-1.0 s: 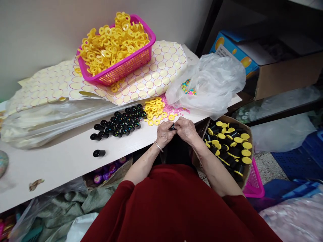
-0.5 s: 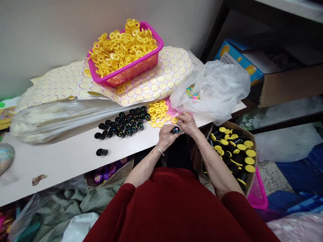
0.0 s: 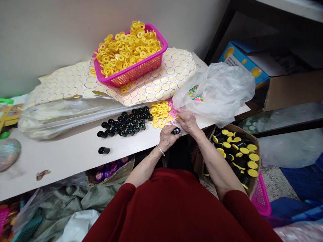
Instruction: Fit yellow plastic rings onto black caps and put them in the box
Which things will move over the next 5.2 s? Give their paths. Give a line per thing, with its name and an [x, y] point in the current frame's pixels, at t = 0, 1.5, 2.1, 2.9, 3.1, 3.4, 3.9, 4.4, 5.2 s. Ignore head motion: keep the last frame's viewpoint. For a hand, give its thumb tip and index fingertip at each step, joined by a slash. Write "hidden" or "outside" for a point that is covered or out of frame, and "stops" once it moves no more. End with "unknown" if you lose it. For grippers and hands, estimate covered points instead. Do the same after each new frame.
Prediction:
black plastic cap: [176, 131] [178, 131] [178, 136] [176, 130] [177, 133] [189, 148] [189, 145] [180, 134] [171, 130]
yellow plastic ring with lid: [178, 118] [180, 129] [179, 132] [179, 127] [179, 131] [193, 146] [192, 143] [183, 132] [172, 126]
left hand: [180, 134]/[178, 130] [176, 127]/[179, 128] [179, 127]/[180, 129] unknown
right hand: [177, 119]/[176, 118] [177, 131]/[175, 124] [179, 126]/[176, 128] [178, 123]/[177, 126] [179, 125]/[179, 129] [194, 141]/[189, 139] [194, 139]/[189, 140] [183, 128]/[181, 132] [169, 123]/[170, 125]

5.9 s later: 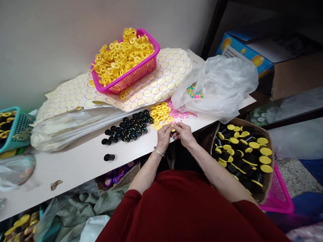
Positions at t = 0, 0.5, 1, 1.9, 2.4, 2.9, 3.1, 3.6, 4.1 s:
yellow plastic ring with lid: [173, 130] [174, 129] [176, 129] [203, 150] [207, 157] hidden hidden hidden hidden
yellow plastic ring with lid: hidden hidden hidden hidden hidden hidden hidden [172, 119] [178, 127]
left hand: [173, 125]/[175, 125] [174, 125]/[175, 126] [180, 133]/[175, 126] [202, 155]/[205, 149] [213, 165]/[213, 157] [156, 127]/[156, 126] [156, 130]/[158, 129] [147, 129]/[143, 130] [167, 134]/[162, 131]
right hand: [172, 123]/[173, 127] [174, 124]/[175, 126] [183, 121]/[178, 127] [202, 153]/[195, 146] [208, 159]/[200, 149] [237, 124]/[244, 130] [210, 123]/[208, 122] [172, 118]/[173, 118] [183, 127]/[181, 131]

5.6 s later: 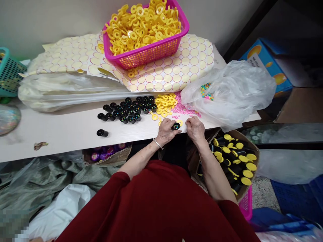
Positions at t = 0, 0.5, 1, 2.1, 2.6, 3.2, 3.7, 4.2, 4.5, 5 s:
black plastic cap: [176, 126] [177, 128] [177, 127] [173, 126] [177, 129] [176, 130] [177, 129] [177, 128] [178, 133] [185, 150]
yellow plastic ring with lid: [180, 123] [180, 123] hidden [175, 124] [178, 126] [177, 126] [177, 125] [177, 124] [181, 130] [187, 148]
left hand: [182, 130]/[177, 123] [179, 129]/[179, 126] [181, 130]/[179, 126] [175, 127]/[170, 111] [175, 122]/[176, 121] [176, 122]/[177, 124] [176, 121]/[176, 124] [177, 127]/[175, 122] [184, 134]/[180, 127] [189, 156]/[193, 150]
right hand: [187, 122]/[186, 124] [179, 125]/[177, 128] [181, 124]/[178, 125] [175, 128]/[174, 125] [176, 127]/[176, 125] [179, 122]/[177, 122] [178, 121]/[177, 123] [180, 123]/[179, 123] [188, 130]/[184, 131] [190, 145]/[182, 142]

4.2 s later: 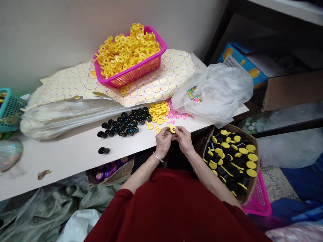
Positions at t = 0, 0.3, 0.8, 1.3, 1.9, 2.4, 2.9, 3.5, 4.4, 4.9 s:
black plastic cap: [173, 133] [175, 138] [184, 153] [188, 159] [193, 160] hidden hidden hidden hidden hidden
yellow plastic ring with lid: [173, 130] [177, 135] [186, 151] [190, 157] [195, 158] hidden hidden hidden hidden hidden
black plastic cap: hidden hidden hidden hidden hidden hidden hidden [153, 128] [160, 134] [159, 135]
yellow plastic ring with lid: [158, 130] [158, 130] [158, 130] [158, 130] [158, 130] [158, 130] [158, 130] [158, 130] [167, 129] [159, 145]
left hand: [174, 132]/[171, 128] [181, 138]/[176, 132] [189, 158]/[191, 152] [187, 162]/[194, 159] [192, 169]/[197, 156] [143, 128]/[139, 126] [145, 121]/[142, 121] [157, 129]/[153, 126] [164, 137]/[160, 132] [164, 140]/[161, 142]
right hand: [175, 128]/[175, 128] [183, 134]/[180, 135] [187, 148]/[180, 146] [190, 164]/[182, 153] [192, 161]/[188, 146] [228, 141]/[239, 147] [177, 132]/[176, 132] [171, 124]/[171, 124] [168, 127]/[167, 131] [162, 144]/[161, 140]

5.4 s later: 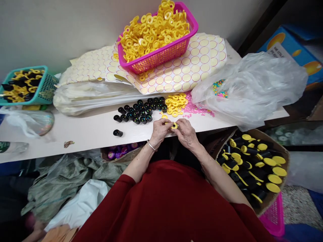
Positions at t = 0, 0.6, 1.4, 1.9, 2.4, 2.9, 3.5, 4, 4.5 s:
black plastic cap: [173, 128] [174, 128] [172, 129] [172, 127] [173, 127] [196, 131] [229, 137] hidden hidden
yellow plastic ring with lid: [174, 125] [174, 125] [173, 126] [173, 124] [173, 124] [175, 127] [226, 141] hidden hidden
left hand: [175, 122]/[171, 123] [175, 122]/[171, 124] [173, 120]/[169, 122] [178, 125]/[175, 127] [177, 128]/[176, 126] [177, 132]/[177, 130] [195, 147]/[199, 137] [176, 110]/[175, 110] [145, 106]/[148, 105]
right hand: [173, 128]/[173, 125] [174, 128]/[173, 125] [177, 128]/[176, 131] [170, 116]/[171, 119] [170, 126]/[174, 121] [173, 133]/[173, 128] [221, 139]/[224, 133] [234, 133]/[243, 133] [203, 121]/[202, 120]

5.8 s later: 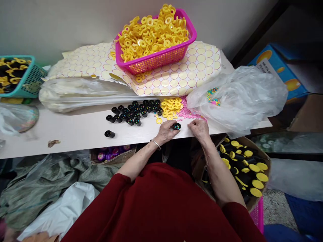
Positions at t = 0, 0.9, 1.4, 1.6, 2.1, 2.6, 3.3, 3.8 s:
right hand: [189, 125]/[189, 127] [191, 125]/[191, 126] [191, 124]/[189, 126] [191, 124]/[190, 126] [192, 123]/[192, 125] [179, 125]/[178, 128] [180, 108]/[180, 112] [179, 102]/[180, 105]

